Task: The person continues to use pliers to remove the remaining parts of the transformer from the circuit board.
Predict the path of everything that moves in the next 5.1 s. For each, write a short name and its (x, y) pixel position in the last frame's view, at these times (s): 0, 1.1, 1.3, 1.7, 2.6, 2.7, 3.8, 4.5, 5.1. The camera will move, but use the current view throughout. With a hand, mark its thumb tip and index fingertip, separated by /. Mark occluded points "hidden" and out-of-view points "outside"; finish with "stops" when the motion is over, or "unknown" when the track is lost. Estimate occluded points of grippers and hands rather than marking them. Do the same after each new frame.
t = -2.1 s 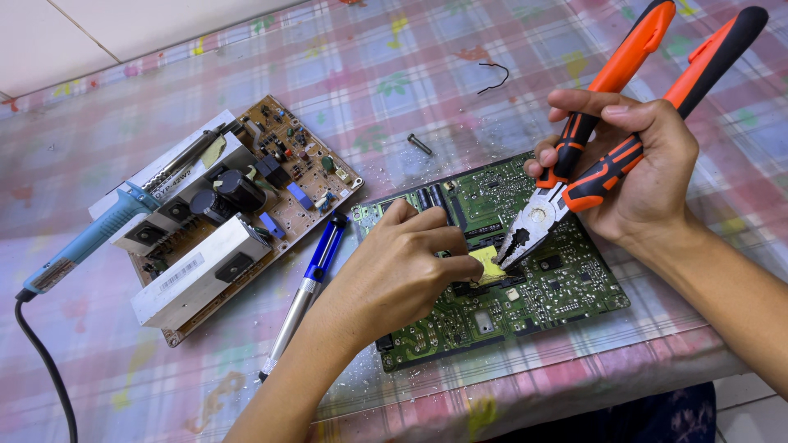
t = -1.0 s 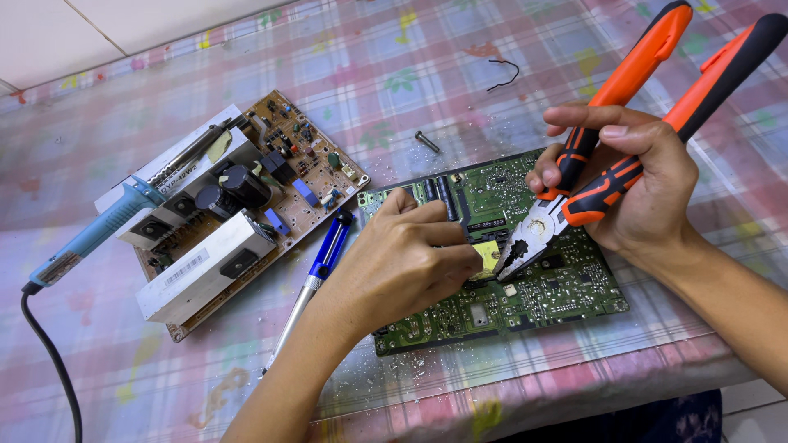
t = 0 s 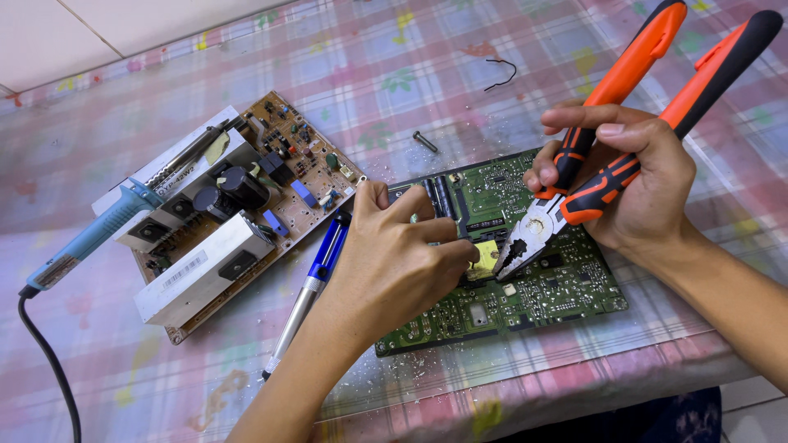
orange and black pliers: (597, 182) (595, 181) (598, 182) (657, 164) (638, 169) (631, 167) (617, 179) (608, 186) (609, 184)
left hand: (462, 243)/(445, 266) (458, 260)/(445, 267) (452, 233)/(438, 248) (471, 229)/(472, 231) (465, 262)/(461, 267) (459, 263)/(460, 268) (459, 268)/(489, 267) (463, 256)/(484, 259) (468, 269)/(494, 272)
right hand: (611, 136)/(549, 123) (612, 133)/(550, 122) (618, 133)/(554, 122) (714, 98)/(642, 76) (682, 117)/(612, 88) (676, 122)/(606, 87) (653, 140)/(585, 114) (634, 154)/(573, 125) (630, 155)/(570, 125)

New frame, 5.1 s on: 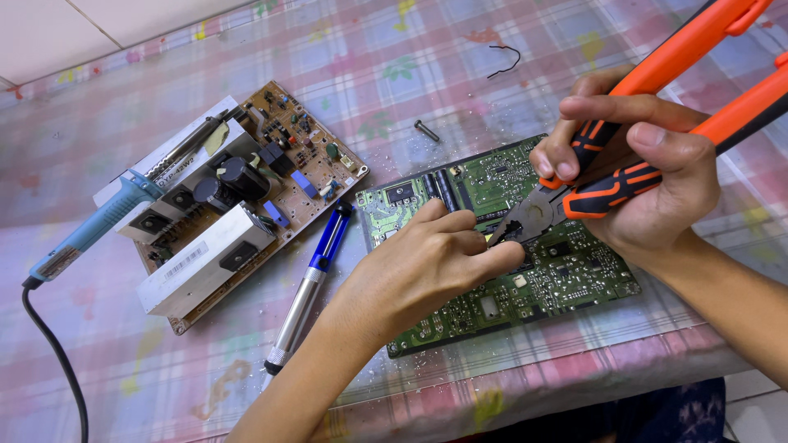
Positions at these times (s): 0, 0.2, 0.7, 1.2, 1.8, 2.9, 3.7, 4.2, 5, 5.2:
orange and black pliers: (613, 170) (611, 171) (611, 184) (544, 227) (513, 243) (476, 225) (543, 208) (496, 252) (592, 120) (562, 128)
green circuit board: (494, 246) (494, 247) (491, 253) (478, 262) (472, 263) (490, 240) (483, 260) (477, 263) (495, 261) (497, 262)
left hand: (469, 259)/(495, 261) (472, 262)/(500, 260) (416, 201)/(417, 215) (393, 206)/(405, 200) (392, 207)/(403, 197) (389, 219)/(391, 200) (421, 257)/(427, 254) (415, 261)/(421, 255) (453, 243)/(461, 240) (458, 250)/(459, 255)
right hand: (634, 140)/(573, 110) (633, 139)/(572, 110) (646, 166)/(582, 133) (536, 270)/(457, 236) (482, 277)/(410, 249) (427, 257)/(418, 266) (521, 232)/(466, 228) (456, 301)/(434, 312) (632, 49)/(550, 68) (574, 75)/(513, 97)

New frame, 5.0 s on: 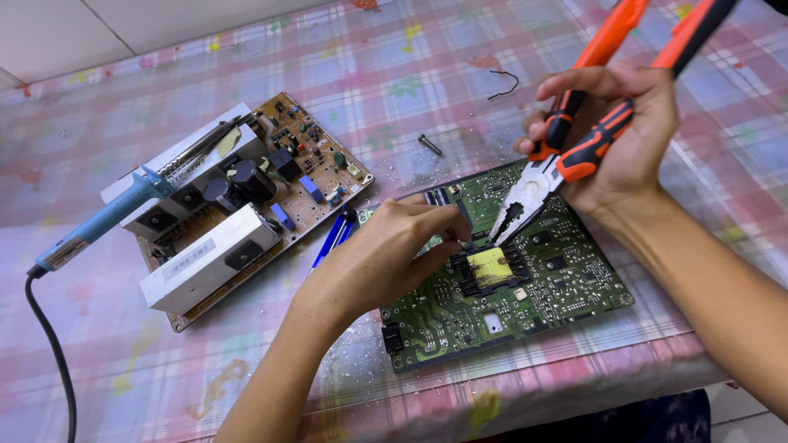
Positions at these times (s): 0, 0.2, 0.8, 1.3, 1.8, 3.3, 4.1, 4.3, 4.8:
orange and black pliers: (584, 135) (556, 143) (558, 152) (545, 179) (469, 195) (510, 145) (501, 173) (508, 165) (524, 149)
left hand: (454, 246)/(462, 243) (458, 253)/(459, 258) (462, 250)/(453, 254) (424, 244)/(426, 257) (420, 250)/(424, 261) (418, 244)/(423, 261) (420, 245)/(423, 260) (419, 244)/(420, 261) (409, 242)/(412, 262)
right hand: (619, 74)/(546, 88) (568, 95)/(512, 113) (577, 108)/(521, 119) (558, 164)/(492, 159) (434, 185)/(451, 137) (502, 79)/(471, 83) (483, 162)/(434, 96) (492, 134)/(468, 115) (523, 98)/(512, 97)

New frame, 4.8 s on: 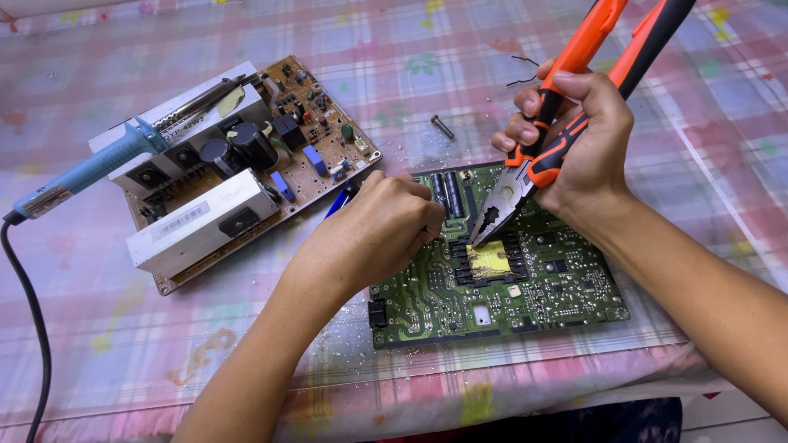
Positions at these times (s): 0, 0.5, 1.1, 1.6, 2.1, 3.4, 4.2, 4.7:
orange and black pliers: (552, 138) (570, 149) (563, 143) (553, 144) (563, 149) (580, 151) (563, 171) (544, 195)
left hand: (417, 225)/(418, 246) (420, 225)/(412, 247) (421, 229)/(420, 243) (422, 231)/(421, 246) (426, 235)/(422, 249) (427, 231)/(427, 245) (431, 235)/(429, 245) (433, 233)/(429, 246)
right hand: (559, 82)/(546, 81) (582, 91)/(574, 76) (572, 85)/(555, 68) (553, 115)/(511, 55) (561, 110)/(550, 77) (577, 121)/(541, 56) (528, 187)/(496, 62) (506, 206)/(483, 105)

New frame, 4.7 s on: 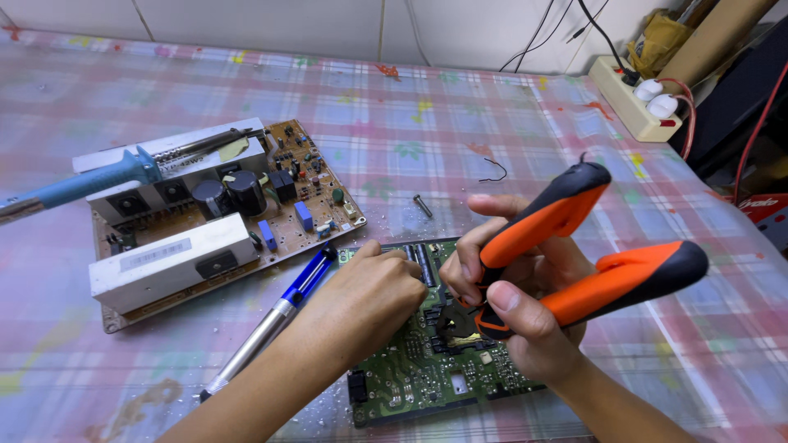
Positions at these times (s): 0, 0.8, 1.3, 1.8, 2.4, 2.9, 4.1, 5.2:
orange and black pliers: (523, 281) (472, 294) (452, 298) (494, 348) (510, 396) (553, 297) (489, 299) (504, 272)
left hand: (407, 301)/(402, 313) (397, 292)/(398, 306) (401, 291)/(398, 306) (399, 293)/(396, 308) (399, 292)/(400, 306) (390, 296)/(389, 311) stops
right hand: (494, 285)/(478, 202) (497, 287)/(473, 176) (470, 266)/(430, 183) (494, 282)/(483, 248) (520, 321)/(477, 254) (561, 252)/(513, 178) (525, 301)/(487, 235) (541, 218)/(534, 214)

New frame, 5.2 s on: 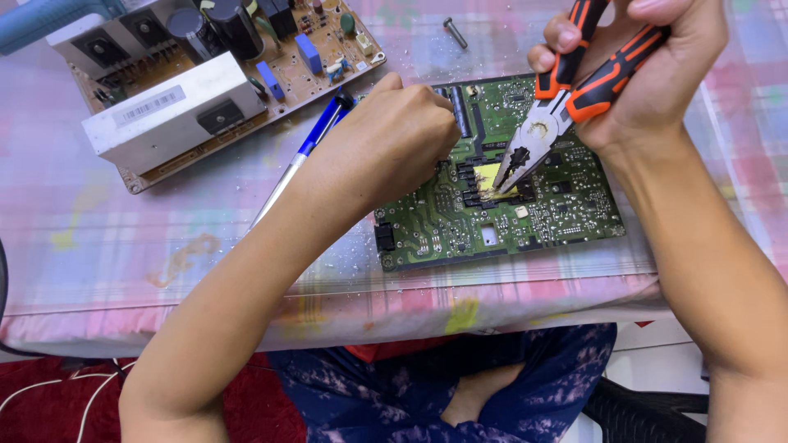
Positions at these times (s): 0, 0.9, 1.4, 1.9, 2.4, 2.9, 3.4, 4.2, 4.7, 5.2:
orange and black pliers: (593, 71) (615, 19) outside outside (727, 18) stops
blue and silver desoldering pump: (295, 166) (295, 166) (295, 166) (295, 166) (295, 166) (287, 185) (407, 98) outside (348, 17) outside
small bent piece of wire: hidden hidden hidden hidden hidden hidden (336, 120) (341, 134) (346, 148) (346, 148)
left hand: (416, 144)/(422, 158) (420, 108)/(426, 117) (433, 104)/(408, 111) (428, 100)/(404, 110) (361, 65)/(346, 85) (295, 98)/(291, 99) (321, 118)/(323, 113) outside outside/(343, 64) outside
right hand: (636, 13)/(623, 10) outside outside outside outside (295, 183)/(273, 190) (422, 102)/(391, 114) (414, 68)/(397, 68) (423, 198)/(411, 167) (627, 359)/(676, 376)

